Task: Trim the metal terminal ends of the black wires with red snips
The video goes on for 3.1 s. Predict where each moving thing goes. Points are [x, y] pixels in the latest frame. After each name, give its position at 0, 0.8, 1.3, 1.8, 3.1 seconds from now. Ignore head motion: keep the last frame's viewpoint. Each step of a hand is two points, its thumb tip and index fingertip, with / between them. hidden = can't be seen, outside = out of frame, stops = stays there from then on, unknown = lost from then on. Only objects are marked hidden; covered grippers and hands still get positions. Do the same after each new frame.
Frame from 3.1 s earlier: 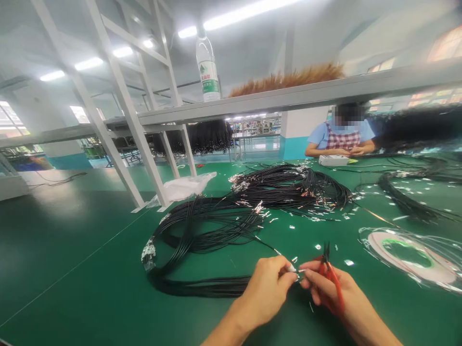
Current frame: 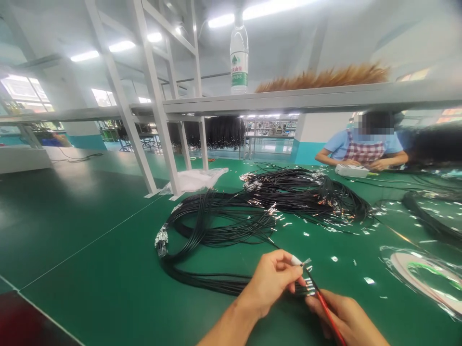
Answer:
red-handled snips: [323, 306] [340, 286] [337, 281] [337, 281] [333, 286]
black wire with metal terminal: [302, 265] [310, 278] [309, 277] [308, 279] [304, 272]
left hand: [309, 269]/[302, 267] [310, 283]/[315, 288] [307, 277]/[310, 288] [314, 280]/[307, 288] [301, 277]/[300, 261]
right hand: [304, 300]/[313, 317] [314, 275]/[312, 280] [311, 273]/[312, 278] [313, 272]/[311, 276] [307, 271]/[306, 280]

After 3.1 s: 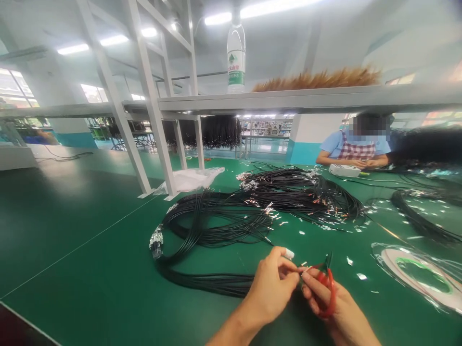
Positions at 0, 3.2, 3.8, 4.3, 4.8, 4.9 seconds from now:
red-handled snips: [328, 284] hidden hidden hidden [348, 282] [352, 281]
black wire with metal terminal: [300, 270] [244, 179] hidden hidden hidden hidden
black wire with metal terminal: hidden hidden hidden [204, 279] [240, 267] [266, 267]
left hand: [297, 275]/[296, 259] [246, 187]/[246, 182] [191, 259]/[197, 229] [194, 282]/[199, 277] [236, 264]/[235, 266] [267, 266]/[267, 269]

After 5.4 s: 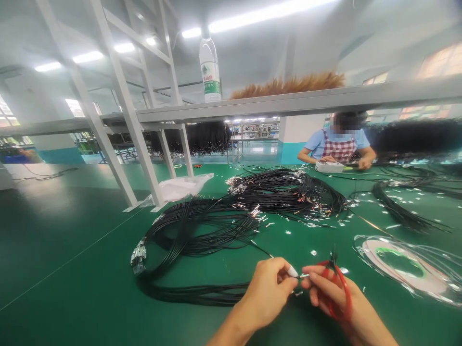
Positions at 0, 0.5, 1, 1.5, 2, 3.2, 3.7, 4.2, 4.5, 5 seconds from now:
red-handled snips: [336, 283] [338, 285] [328, 285] [313, 301] [310, 302] [325, 283] [325, 284] [328, 287] [323, 285] [321, 286]
black wire with metal terminal: [298, 277] [294, 276] [297, 279] [286, 263] [286, 265] [296, 278] [297, 284] [298, 281] [297, 280] [292, 281]
left hand: [295, 283]/[299, 286] [290, 278]/[294, 282] [293, 279]/[297, 286] [287, 264]/[289, 268] [288, 268]/[289, 271] [295, 280]/[294, 282] [296, 285]/[297, 295] [290, 280]/[298, 287] [291, 277]/[297, 290] [291, 286]/[293, 267]
right hand: [308, 272]/[302, 273] [307, 279]/[307, 288] [298, 279]/[303, 294] [291, 293]/[302, 322] [288, 296]/[304, 323] [299, 277]/[300, 284] [299, 280]/[302, 285] [305, 273]/[305, 294] [305, 282]/[311, 287] [296, 276]/[295, 279]

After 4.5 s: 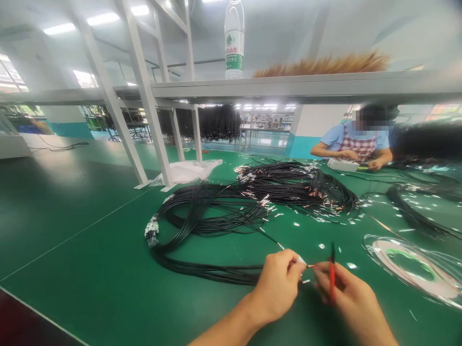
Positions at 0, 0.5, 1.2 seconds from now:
red-handled snips: [332, 274] [332, 275] [324, 279]
left hand: [302, 263]/[307, 275] [300, 271]/[303, 254] [308, 277]/[321, 263]
right hand: [314, 269]/[318, 274] [308, 262]/[304, 265] [302, 275]/[305, 296]

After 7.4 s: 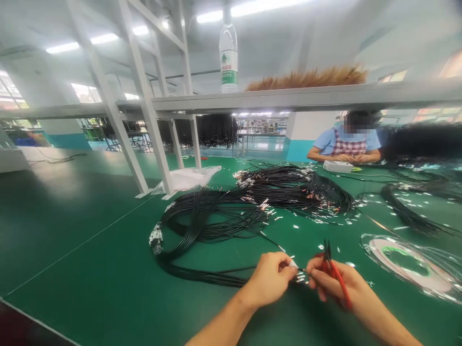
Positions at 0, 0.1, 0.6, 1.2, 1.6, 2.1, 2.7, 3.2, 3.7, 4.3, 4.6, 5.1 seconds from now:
red-handled snips: [334, 271] [336, 266] [333, 275] [329, 279] [336, 272] [336, 274] [331, 271] [327, 270] [316, 277] [310, 287] [311, 287] [314, 287]
black wire with metal terminal: [300, 270] [298, 263] [298, 263] [299, 269] [299, 263] [299, 267] [302, 266] [299, 267] [291, 252] [292, 252] stops
left hand: [296, 271]/[298, 277] [293, 267]/[295, 270] [294, 263]/[297, 270] [297, 274]/[299, 277] [295, 266]/[297, 268] [296, 261]/[291, 280] [301, 270]/[299, 275] [300, 269]/[299, 276] [292, 255]/[293, 265] [293, 256]/[294, 264] [292, 258]/[293, 267] [294, 260]/[295, 270]
right hand: [308, 267]/[308, 276] [309, 261]/[306, 267] [311, 267]/[310, 268] [310, 273]/[308, 271] [309, 264]/[306, 267] [306, 266]/[306, 269] [305, 265]/[307, 269] [302, 265]/[302, 268] [298, 268]/[300, 286] [292, 277]/[297, 300] [291, 280]/[300, 303] [293, 281]/[303, 303]

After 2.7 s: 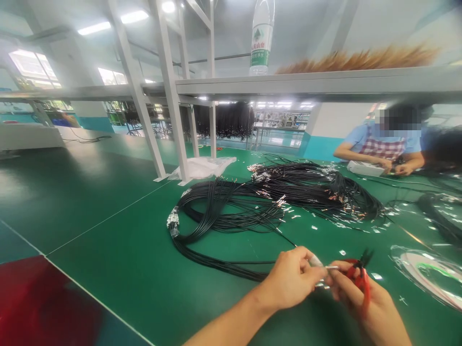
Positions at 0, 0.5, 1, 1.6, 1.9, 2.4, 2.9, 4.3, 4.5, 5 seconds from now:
red-handled snips: [361, 278] [356, 277] [340, 281] [331, 290] [333, 291] [337, 291] [344, 283] [367, 280] [365, 281] [338, 288]
black wire with metal terminal: [325, 267] [322, 268] [314, 252] [316, 252] [316, 254] [319, 255] [315, 251] [323, 270] [321, 268] [311, 247]
left hand: [324, 271]/[321, 276] [324, 270]/[322, 277] [316, 255]/[316, 265] [317, 256]/[317, 264] [316, 259]/[317, 268] [318, 261]/[318, 271] [319, 258]/[311, 265] [324, 273]/[326, 280] [320, 271]/[325, 279] [309, 246]/[313, 261]
right hand: [329, 267]/[330, 271] [327, 267]/[324, 269] [322, 269]/[320, 287] [312, 277]/[314, 300] [311, 280]/[317, 304] [313, 281]/[321, 305] [318, 272]/[326, 290] [341, 262]/[333, 275] [337, 265]/[335, 287] [318, 272]/[321, 298]

